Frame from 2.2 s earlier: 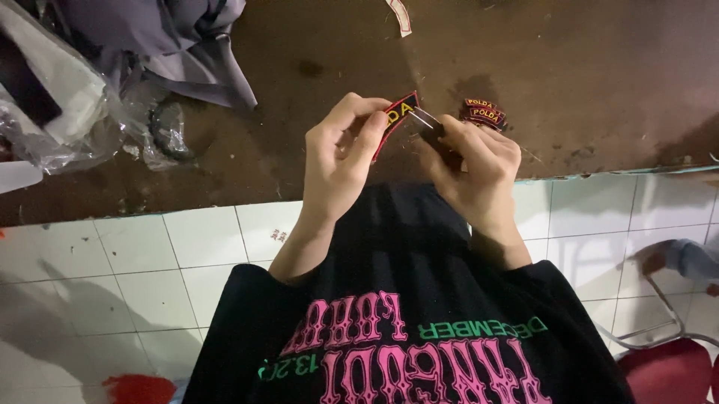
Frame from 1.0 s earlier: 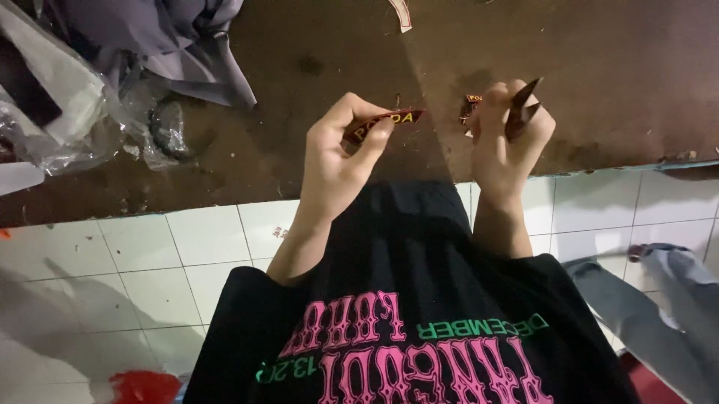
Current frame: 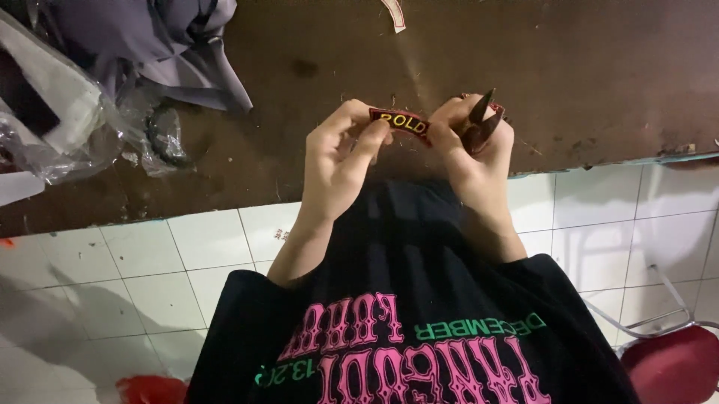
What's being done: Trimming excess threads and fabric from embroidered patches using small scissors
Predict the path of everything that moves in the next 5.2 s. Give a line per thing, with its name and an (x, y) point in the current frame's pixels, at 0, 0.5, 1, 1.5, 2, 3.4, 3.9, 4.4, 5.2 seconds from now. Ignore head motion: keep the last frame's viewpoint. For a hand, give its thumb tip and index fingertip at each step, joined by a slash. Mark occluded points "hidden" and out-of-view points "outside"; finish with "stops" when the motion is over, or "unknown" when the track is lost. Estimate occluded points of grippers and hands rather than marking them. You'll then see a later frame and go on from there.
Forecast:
curved POLDA embroidered patch: (403, 122) (399, 130) (391, 136) (406, 153) (402, 148) (400, 156) stops
small thread snip scissors: (481, 121) (470, 131) (441, 149) (449, 135) (428, 148) (420, 144) stops
left hand: (384, 124)/(391, 126) (380, 125)/(385, 126) (379, 123)/(379, 114) (395, 138)/(395, 129) (391, 130)/(397, 123) (393, 135)/(398, 132) stops
right hand: (431, 123)/(430, 131) (418, 133)/(419, 123) (399, 141)/(399, 139) (408, 130)/(407, 134) (407, 158)/(416, 142) (405, 149)/(410, 153) (406, 143)/(410, 157) (400, 150)/(410, 156) (401, 142)/(407, 155)

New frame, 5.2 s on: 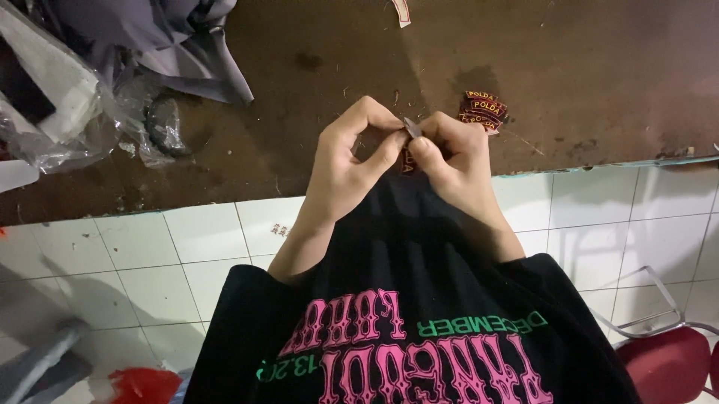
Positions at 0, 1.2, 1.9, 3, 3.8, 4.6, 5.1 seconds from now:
curved POLDA embroidered patch: (407, 154) (425, 123) (416, 111) (409, 125) (431, 122) (438, 110) (440, 113)
small thread snip scissors: (420, 137) (509, 110) (455, 143) (472, 136) (505, 114) (443, 149) (510, 123)
left hand: (403, 132)/(406, 128) (415, 126)/(420, 124) (415, 121)/(405, 127) (433, 130)/(421, 125) (407, 113)/(427, 137) (409, 121)/(416, 128) (410, 124)/(417, 125)
right hand: (407, 136)/(412, 150) (462, 115)/(459, 139) (421, 147)/(432, 150) (424, 136)/(431, 140) (462, 113)/(463, 133) (420, 147)/(433, 141) (487, 123)/(488, 103)

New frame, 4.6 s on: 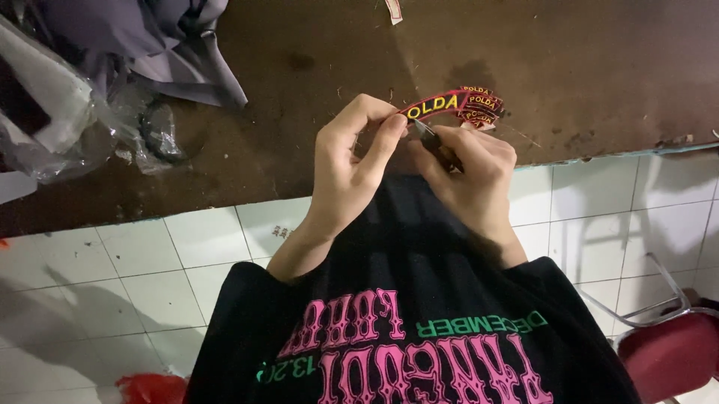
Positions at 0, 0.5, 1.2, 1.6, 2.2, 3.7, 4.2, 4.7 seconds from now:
curved POLDA embroidered patch: (429, 107) (431, 110) (398, 125) (397, 127) (405, 133) (415, 144) (420, 143) (423, 129)
small thread snip scissors: (437, 146) (503, 117) (454, 148) (442, 139) (443, 138) (484, 132) (488, 135) (462, 157)
left hand: (400, 119)/(408, 125) (402, 121)/(409, 123) (407, 118)/(415, 115) (403, 120)/(412, 116) (407, 125)/(418, 121) (389, 106)/(406, 130) (435, 144)/(437, 132) (414, 129)/(419, 141)
right hand: (414, 144)/(427, 137) (480, 117)/(480, 97) (429, 158)/(451, 139) (422, 152)/(443, 135) (427, 144)/(429, 136) (445, 140)/(449, 137) (436, 134)/(443, 129) (437, 159)/(460, 147)

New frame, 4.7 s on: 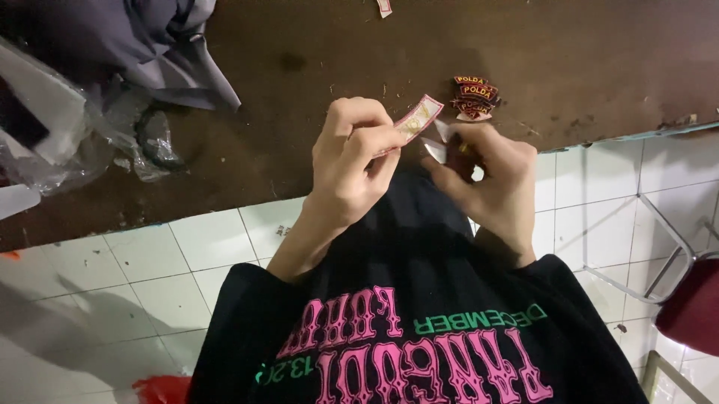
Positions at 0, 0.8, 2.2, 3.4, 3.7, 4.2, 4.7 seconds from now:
curved POLDA embroidered patch: (409, 126) (416, 133) (398, 112) (396, 111) (396, 110) (402, 124) (411, 128)
small thread snip scissors: (452, 151) (477, 122) (438, 132) (429, 139) (427, 141) (465, 116) (479, 129)
left hand: (400, 126)/(404, 138) (388, 144)/(398, 108) (382, 122)/(400, 117) (378, 116)/(402, 113) (378, 117)/(402, 112) (403, 137)/(404, 126) (418, 145)/(421, 119)
right hand: (427, 155)/(449, 141) (444, 135)/(441, 128) (421, 136)/(427, 116) (413, 149)/(417, 129) (409, 149)/(416, 131) (436, 114)/(433, 110) (439, 127)/(441, 116)

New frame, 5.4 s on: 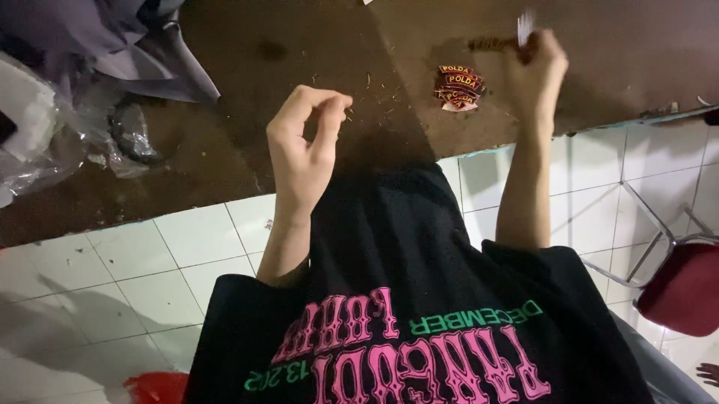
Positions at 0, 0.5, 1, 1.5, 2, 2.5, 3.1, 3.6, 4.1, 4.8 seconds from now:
small thread snip scissors: (526, 37) (466, 23) outside (364, 33) (413, 61) (454, 54) (407, 120) (405, 139) (393, 116) (413, 126)
curved POLDA embroidered patch: (367, 1) (367, 1) outside outside (328, 22) (334, 57) (342, 69) (346, 67) (341, 61) (335, 51)
left hand: (336, 100)/(348, 107) (342, 136)/(342, 116) (336, 119)/(334, 101) (332, 64)/(326, 42) (355, 92)/(371, 112) (350, 106)/(361, 92) (344, 107)/(360, 98) (359, 115)/(367, 114) (364, 113)/(368, 113) (319, 89)/(331, 84)
right hand: (516, 51)/(523, 54) (463, 37)/(466, 32) outside (358, 46)/(366, 42) (371, 76)/(370, 54) (406, 72)/(409, 80) (388, 136)/(408, 103) (375, 116)/(375, 105) (384, 111)/(389, 100) (394, 124)/(400, 127)

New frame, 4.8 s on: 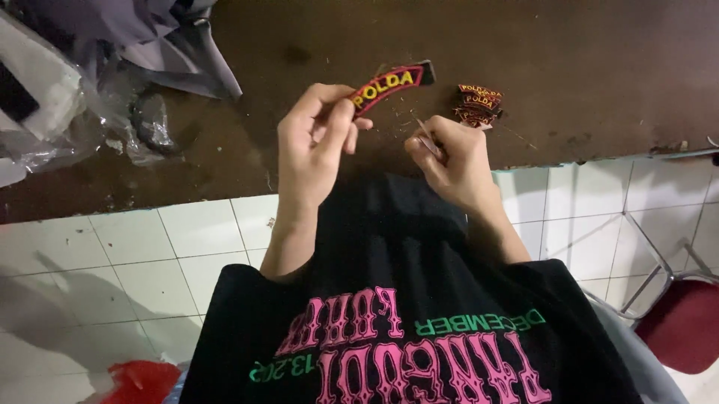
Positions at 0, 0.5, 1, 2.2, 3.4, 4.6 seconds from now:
small thread snip scissors: (433, 144) (412, 131) (439, 142) (418, 135) (420, 137) (495, 144)
curved POLDA embroidered patch: (389, 82) (408, 89) (408, 89) (417, 99) (422, 113) (424, 119)
left hand: (350, 104)/(361, 99) (370, 119)/(380, 108) (380, 120)/(390, 113) (384, 122)/(389, 115) (384, 128)/(393, 121) (398, 125)/(404, 118)
right hand: (414, 140)/(419, 144) (397, 143)/(414, 124) (406, 120)/(411, 106) (400, 146)/(421, 131) (406, 147)/(418, 132) (465, 117)/(481, 92)

